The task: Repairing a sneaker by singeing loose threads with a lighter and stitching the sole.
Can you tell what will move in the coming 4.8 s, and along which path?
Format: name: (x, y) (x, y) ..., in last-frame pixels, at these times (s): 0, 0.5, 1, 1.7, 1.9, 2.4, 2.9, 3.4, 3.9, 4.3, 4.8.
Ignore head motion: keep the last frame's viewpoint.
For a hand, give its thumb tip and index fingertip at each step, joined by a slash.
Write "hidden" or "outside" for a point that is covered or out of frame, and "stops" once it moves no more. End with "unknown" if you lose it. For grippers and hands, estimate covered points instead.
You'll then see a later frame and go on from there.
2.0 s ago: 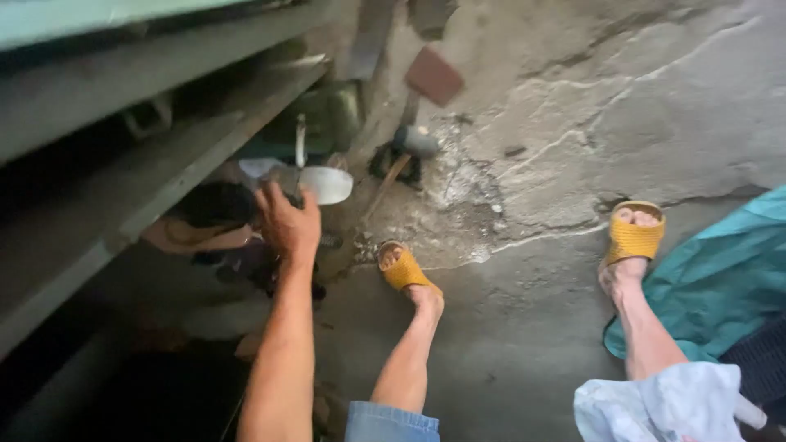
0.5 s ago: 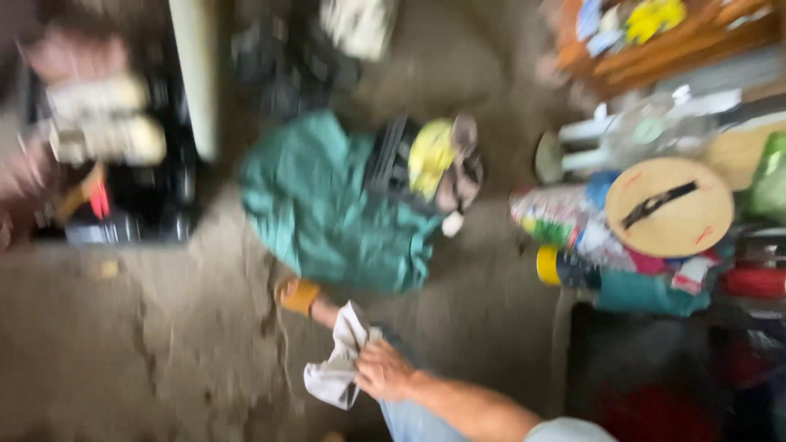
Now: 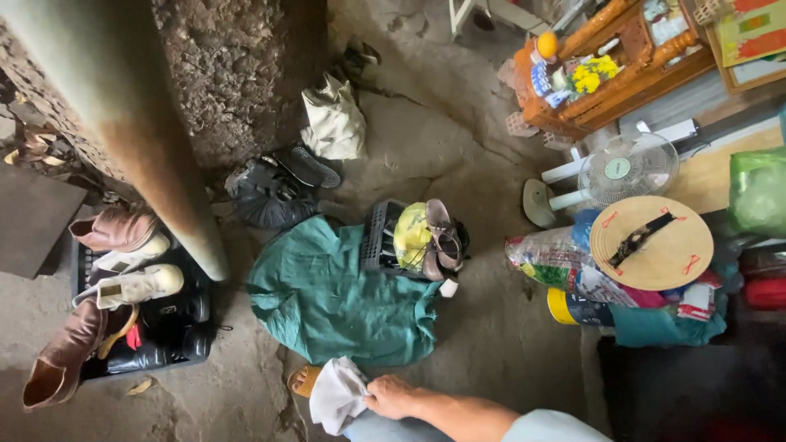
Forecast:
white cloth bag with logo: (338, 393) (372, 345) (323, 400) (223, 401) (55, 441) outside outside hidden hidden hidden hidden
right hand: (363, 397)/(377, 400) (374, 365)/(386, 372) (347, 410)/(363, 405) (234, 407)/(249, 384) (56, 437)/(70, 409) outside outside unknown

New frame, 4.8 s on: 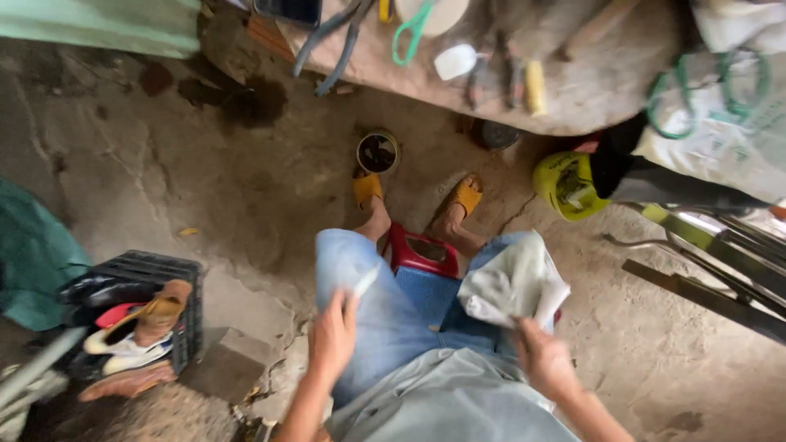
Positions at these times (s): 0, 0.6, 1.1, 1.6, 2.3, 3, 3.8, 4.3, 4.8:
white cloth bag with logo: (513, 285) (518, 215) (514, 243) (449, 289) (442, 291) (458, 299) (488, 217) (401, 258) (423, 270)
slim white-bladed hand tool: (364, 281) (383, 163) (383, 228) (391, 281) hidden hidden hidden (329, 281) (407, 303)
left hand: (356, 299)/(350, 302) (380, 170)/(372, 176) (377, 228)/(376, 220) (400, 266)/(403, 264) (435, 299)/(436, 300) (460, 309)/(457, 306) (442, 277)/(444, 270) (321, 263)/(328, 255) (413, 290)/(421, 278)
right hand: (518, 334)/(517, 321) (503, 229)/(505, 225) (522, 254)/(519, 244) (491, 311)/(478, 309) (478, 312)/(474, 280) (467, 314)/(465, 291) (525, 195)/(526, 188) (412, 294)/(411, 280) (421, 315)/(427, 282)

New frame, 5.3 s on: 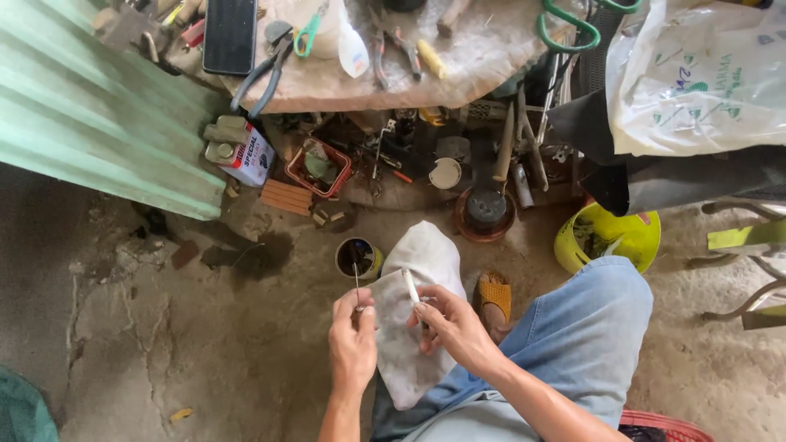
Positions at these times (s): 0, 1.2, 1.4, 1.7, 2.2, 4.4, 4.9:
slim white-bladed hand tool: (413, 292) (397, 302) (398, 300) (399, 299) (400, 304) hidden hidden
left hand: (365, 311)/(370, 293) (386, 325)/(387, 305) (392, 335)/(392, 316) (389, 340)/(390, 320) (393, 335)/(391, 315) unknown
right hand: (417, 303)/(407, 300) (403, 314)/(399, 310) (404, 313)/(402, 308) (405, 314)/(403, 309) (401, 318)/(400, 319) outside outside

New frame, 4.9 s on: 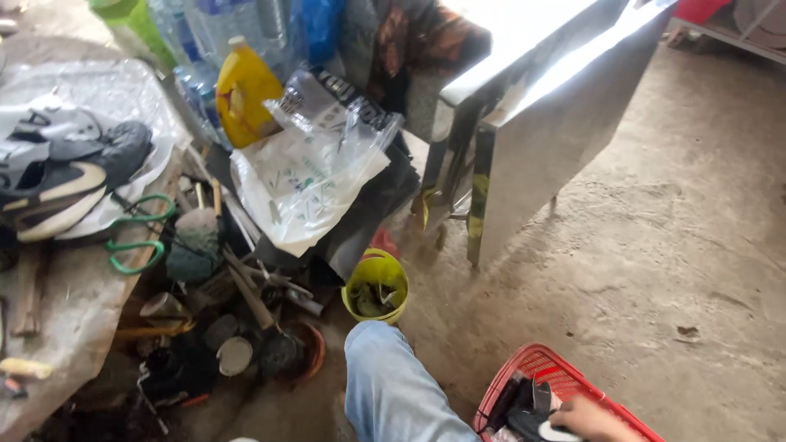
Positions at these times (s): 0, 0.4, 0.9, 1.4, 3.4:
black sneaker with white swoosh: (531, 415) (421, 335) outside outside (392, 332)
right hand: (549, 420)/(556, 425) (441, 389)/(447, 369) outside outside (394, 362)/(404, 360)

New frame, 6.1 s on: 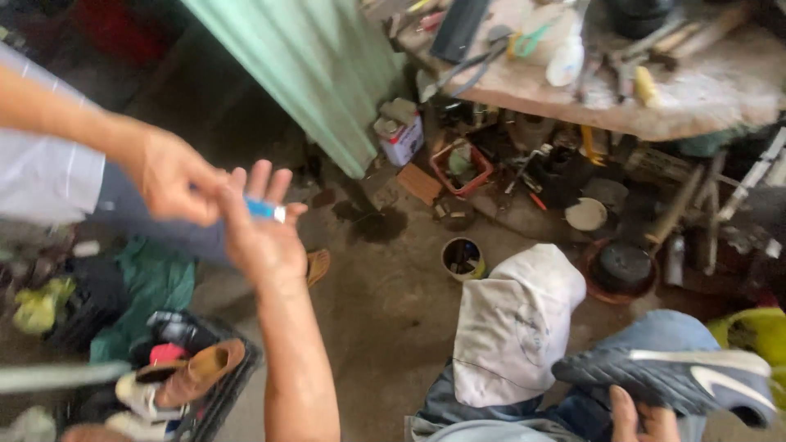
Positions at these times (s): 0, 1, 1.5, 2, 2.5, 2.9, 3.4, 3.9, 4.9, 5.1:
black sneaker with white swoosh: (669, 381) (670, 415) (743, 416) outside outside outside outside outside outside outside
blue lighter: (263, 210) (505, 295) (487, 309) (516, 293) (645, 367) (654, 371) (664, 376) (652, 363) (683, 390) (657, 383)
left hand: (235, 191)/(251, 171) (512, 292)/(508, 283) (502, 313)/(497, 300) (514, 296)/(518, 294) (655, 348)/(640, 391) (668, 360)/(641, 395) (658, 354)/(639, 393) (650, 347)/(621, 374) (683, 371)/(646, 397) (655, 362)/(618, 388)
right hand: (612, 389)/(622, 386) (652, 436)/(646, 437) outside/(731, 436) outside outside outside outside outside/(723, 434) (741, 440)/(727, 422) outside

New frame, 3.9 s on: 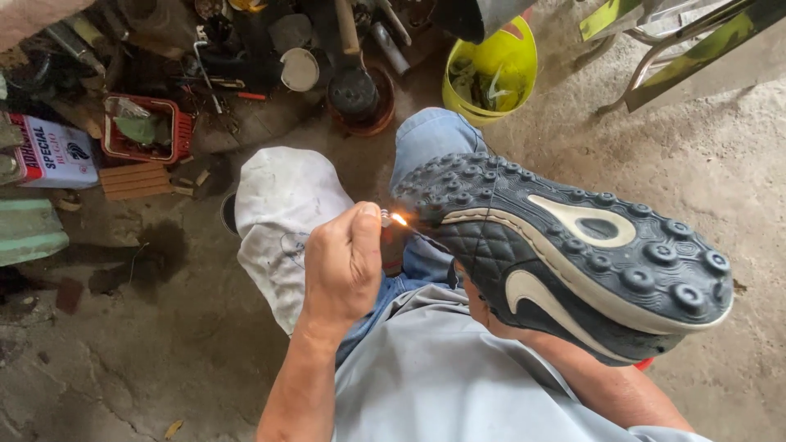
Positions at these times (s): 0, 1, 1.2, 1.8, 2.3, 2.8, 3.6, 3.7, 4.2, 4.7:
black sneaker with white swoosh: (562, 252) (534, 252) (550, 228) (485, 211) (530, 197) (530, 195) (477, 216) (476, 216) (486, 207) (492, 207)
blue lighter: (382, 220) (412, 225) (402, 228) (337, 263) (399, 241) (399, 242) (380, 251) (385, 251) (426, 249) (426, 247)
left hand: (367, 212)/(375, 251) (397, 214)/(398, 255) (383, 217)/(385, 259) (326, 254)/(354, 259) (387, 224)/(390, 267) (389, 226)/(390, 266) (364, 213)/(401, 256) (377, 218)/(408, 258) (416, 226)/(433, 261) (414, 222)/(437, 264)
right hand: (465, 260)/(460, 225) (467, 224)/(455, 214) (490, 230)/(475, 221) (503, 231)/(488, 234) (503, 255)/(482, 252) (507, 249)/(490, 256) (456, 245)/(475, 212) (446, 243)/(455, 209) (446, 250)/(440, 234) (446, 247)/(442, 232)

